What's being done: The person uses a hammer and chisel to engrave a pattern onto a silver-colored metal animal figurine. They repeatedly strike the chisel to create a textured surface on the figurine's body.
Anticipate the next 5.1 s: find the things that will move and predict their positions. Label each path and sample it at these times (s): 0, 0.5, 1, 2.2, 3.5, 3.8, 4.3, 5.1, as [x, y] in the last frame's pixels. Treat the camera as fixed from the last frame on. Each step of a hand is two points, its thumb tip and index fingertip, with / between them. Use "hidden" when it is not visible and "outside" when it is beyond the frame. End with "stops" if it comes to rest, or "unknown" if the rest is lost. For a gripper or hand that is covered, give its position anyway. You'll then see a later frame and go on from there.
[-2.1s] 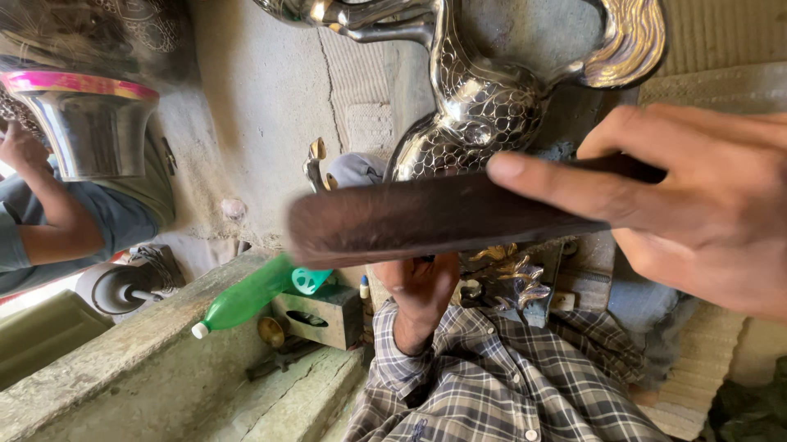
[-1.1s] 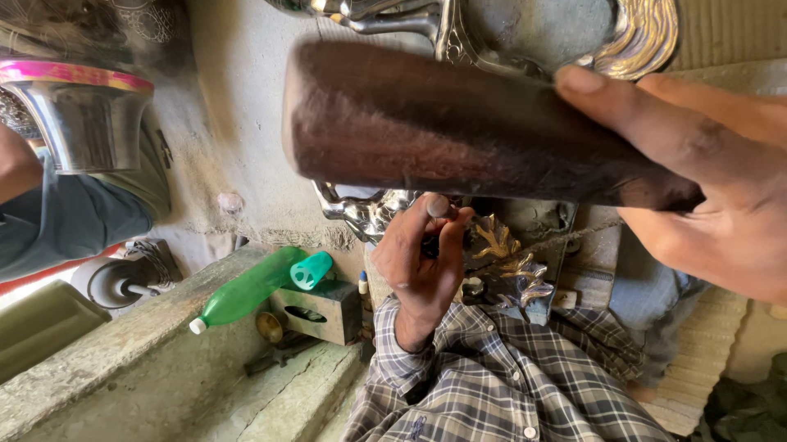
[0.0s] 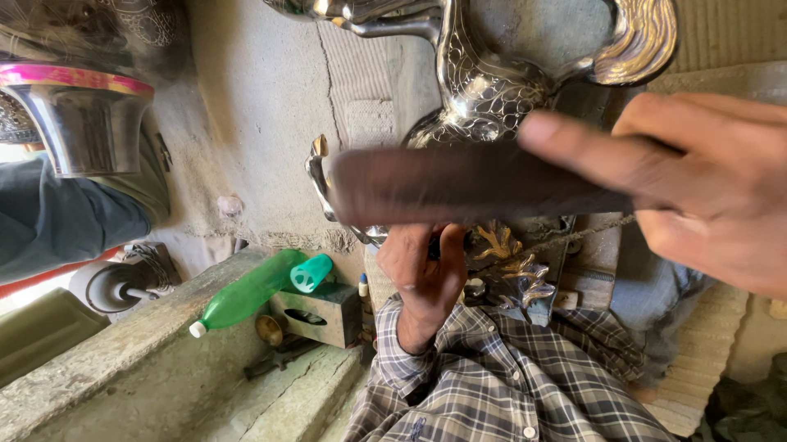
dark wooden mallet: [504, 179] [556, 162] [527, 204] [525, 143] [665, 187] [579, 225] [541, 283] [561, 259]
small metal chisel with red band: hidden [447, 223] hidden [442, 224] [449, 254] [462, 261] hidden hidden
left hand: [452, 220]/[445, 208] [457, 228]/[440, 202] [458, 234]/[448, 222] [452, 230]/[438, 205] [468, 241]/[453, 233] [478, 241]/[466, 243] [475, 245]/[472, 242] [471, 243]/[475, 238]
right hand: [635, 173]/[525, 143] [635, 193]/[589, 126] [631, 212]/[542, 175] [609, 210]/[533, 167] [663, 258]/[713, 223] [667, 261]/[701, 204] [675, 268]/[653, 286] [664, 226]/[639, 246]

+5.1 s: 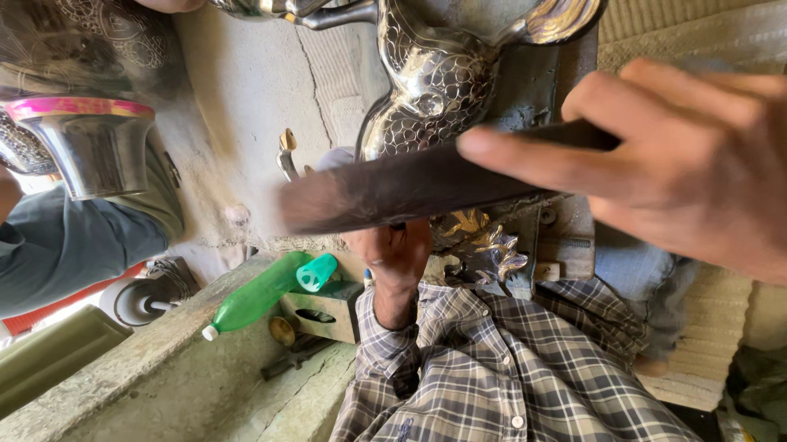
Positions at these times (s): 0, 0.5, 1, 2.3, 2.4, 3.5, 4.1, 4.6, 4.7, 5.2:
dark wooden mallet: [455, 178] [462, 170] [453, 144] [436, 155] [417, 141] [383, 176] [380, 159] [350, 164] [310, 166] [331, 141]
left hand: [410, 196]/[408, 188] [409, 197]/[409, 193] [406, 185]/[393, 176] [394, 183]/[391, 178] [392, 179]/[384, 169] [392, 199]/[372, 192] [377, 191]/[361, 187] [380, 198]/[368, 192] [385, 204]/[368, 195] [375, 191]/[361, 180]
right hand: [568, 139]/[497, 138] [575, 143]/[474, 151] [595, 97]/[478, 121] [546, 115]/[438, 116] [538, 122]/[431, 114] [494, 145]/[377, 150] [497, 128]/[390, 148] [459, 131]/[342, 137] [466, 142]/[360, 138] [480, 131]/[377, 117]

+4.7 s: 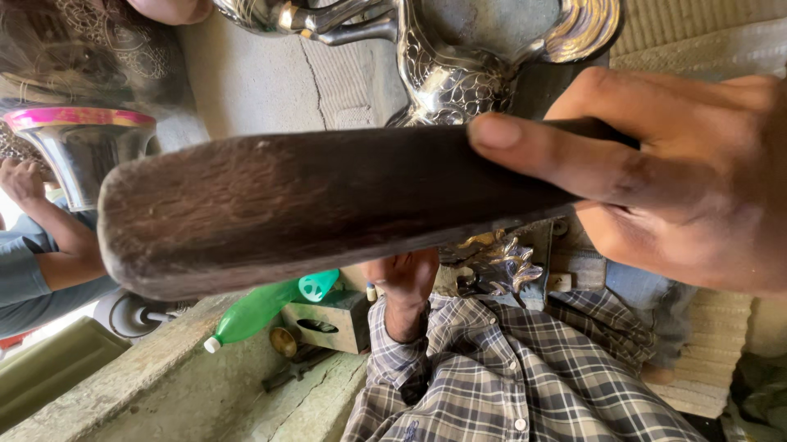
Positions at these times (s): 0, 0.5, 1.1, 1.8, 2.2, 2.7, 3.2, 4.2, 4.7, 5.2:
dark wooden mallet: [387, 196] [400, 168] [424, 189] [460, 172] [423, 181] [400, 189] [354, 186] [385, 192] [422, 188] [452, 228]
left hand: [423, 224]/[408, 215] [415, 212]/[404, 202] [413, 213]/[405, 211] [388, 213]/[362, 192] [388, 218]/[366, 208] [381, 217]/[363, 210] [364, 223]/[355, 216] [375, 222]/[362, 216] [376, 225]/[365, 217] [377, 244]/[360, 225]
right hand: [542, 171]/[459, 173] [549, 158]/[462, 149] [557, 159]/[459, 158] [577, 148]/[478, 144] [550, 159]/[436, 156] [528, 170]/[392, 174] [482, 183]/[367, 167] [496, 186]/[384, 170] [534, 177]/[421, 168] [523, 203]/[434, 217]

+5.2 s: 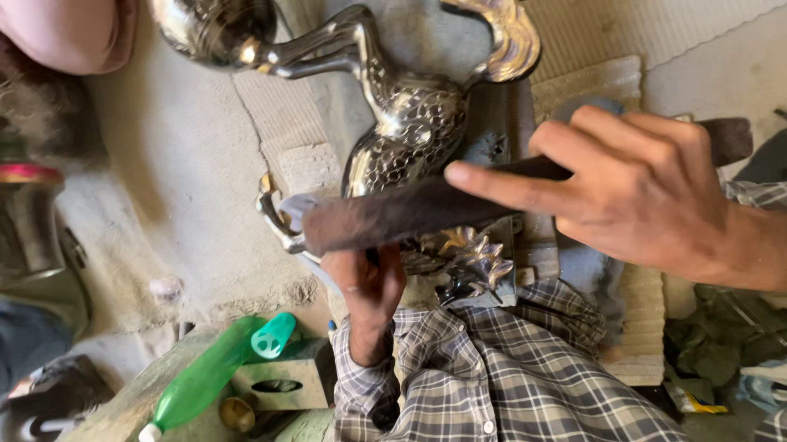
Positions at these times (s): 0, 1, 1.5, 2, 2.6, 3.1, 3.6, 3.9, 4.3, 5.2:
dark wooden mallet: [480, 196] [494, 267] [500, 306] [606, 243] [630, 227] [626, 189] stops
small metal chisel with red band: hidden [302, 322] [331, 328] [297, 298] [351, 314] [345, 323] [298, 308] [249, 293] [300, 191] [331, 234]
silver metal horse figurine: [400, 147] [399, 213] [443, 225] [450, 192] [450, 192] [450, 192] [450, 192] [450, 192] [450, 192] [443, 211]
thin brown rope: [513, 214] [513, 214] [513, 214] [513, 214] [513, 214] [518, 285] [490, 319] [443, 241] [461, 224] [474, 201]
left hand: [386, 239]/[373, 216] [311, 319]/[278, 284] [346, 341]/[333, 309] [314, 300]/[283, 277] [363, 297]/[359, 290] [358, 300]/[350, 282] [322, 399]/[319, 392] [252, 266]/[263, 270] [325, 190]/[330, 181] [346, 241]/[332, 238]
right hand: [544, 161]/[474, 176] [487, 341]/[502, 289] [505, 355]/[517, 316] [559, 288]/[574, 261] [614, 210]/[651, 182] [581, 198]/[574, 193] [572, 158]/[567, 150] [583, 152]/[580, 146] [583, 134]/[580, 111] [519, 312]/[522, 273]

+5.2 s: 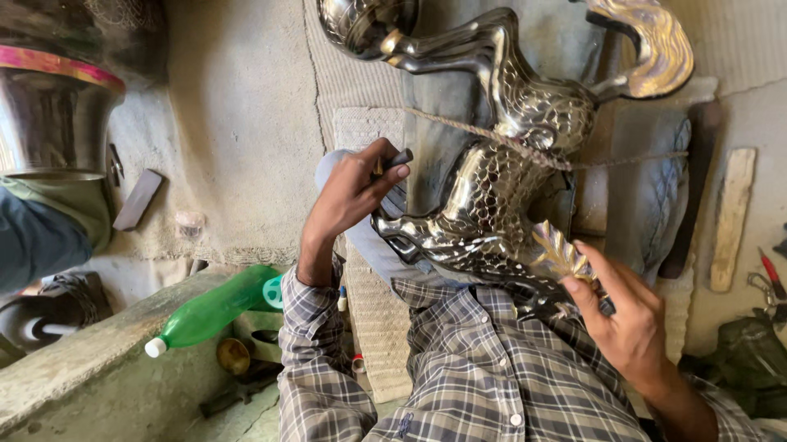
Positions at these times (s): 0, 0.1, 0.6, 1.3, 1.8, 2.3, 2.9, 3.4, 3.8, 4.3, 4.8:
dark wooden mallet: [694, 187] [694, 187] [694, 187] [694, 187] [710, 159] [719, 192] [716, 206] [695, 181] [690, 170] [586, 185] [627, 146]
small metal chisel with red band: [393, 162] [395, 159] [321, 158] [403, 162] [478, 166] [477, 174] [495, 178] [498, 183] [501, 187] [484, 204] [512, 185]
silver metal horse figurine: [507, 166] [510, 169] [499, 149] [504, 156] [516, 121] stops
left hand: [407, 170]/[392, 167] [408, 162]/[393, 161] [346, 155]/[327, 143] [481, 310]/[462, 279] [474, 184]/[484, 153] [486, 200]/[499, 165] [494, 202]/[507, 159] [495, 208]/[514, 162] [496, 208]/[515, 164] [493, 211]/[507, 184] [497, 211]/[520, 165]
right hand: [566, 277]/[575, 242] [562, 276]/[574, 241] [541, 276]/[551, 229] [583, 272]/[578, 223] [693, 184]/[725, 155] [746, 170]/[740, 155] [659, 207]/[672, 202] [666, 216]/[656, 212] [693, 189]/[657, 201] [653, 208]/[644, 149] [657, 205]/[636, 142]

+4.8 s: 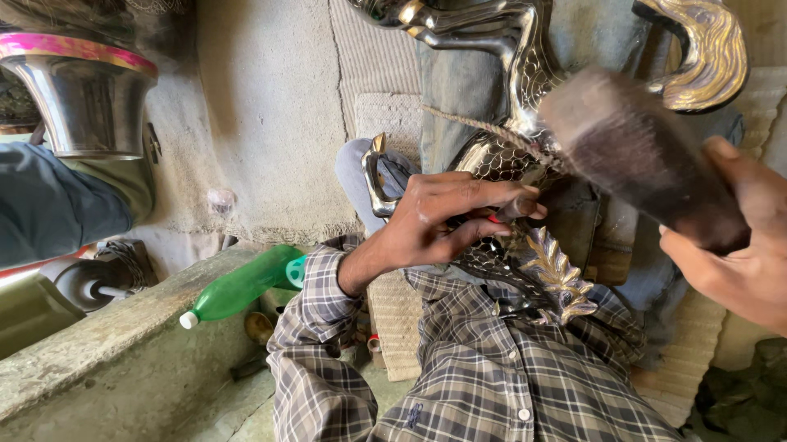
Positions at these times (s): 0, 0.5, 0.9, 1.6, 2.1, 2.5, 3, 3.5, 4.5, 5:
dark wooden mallet: [652, 166] [607, 197] [612, 193] [694, 154] [658, 154] [657, 172] [726, 215] [718, 263] [649, 156] [650, 134]
small metal chisel with red band: [512, 211] [497, 221] [498, 218] [522, 208] [525, 207] [475, 182] [504, 192] [498, 197] [485, 191] [490, 192]
left hand: [496, 234]/[519, 194] [496, 230]/[522, 194] [498, 228]/[524, 192] [501, 229]/[525, 195] [499, 228]/[523, 206] [483, 207]/[502, 171] [493, 218]/[517, 172] [487, 224]/[508, 183] [479, 209]/[500, 166] [482, 218]/[500, 178]
right hand: [678, 232]/[655, 169] [668, 225]/[652, 164] [664, 224]/[652, 164] [676, 215]/[673, 189] [681, 213]/[671, 187] [663, 215]/[673, 183] [675, 211]/[690, 224] [702, 229]/[712, 220] [709, 167]/[679, 165] [678, 202]/[654, 172]

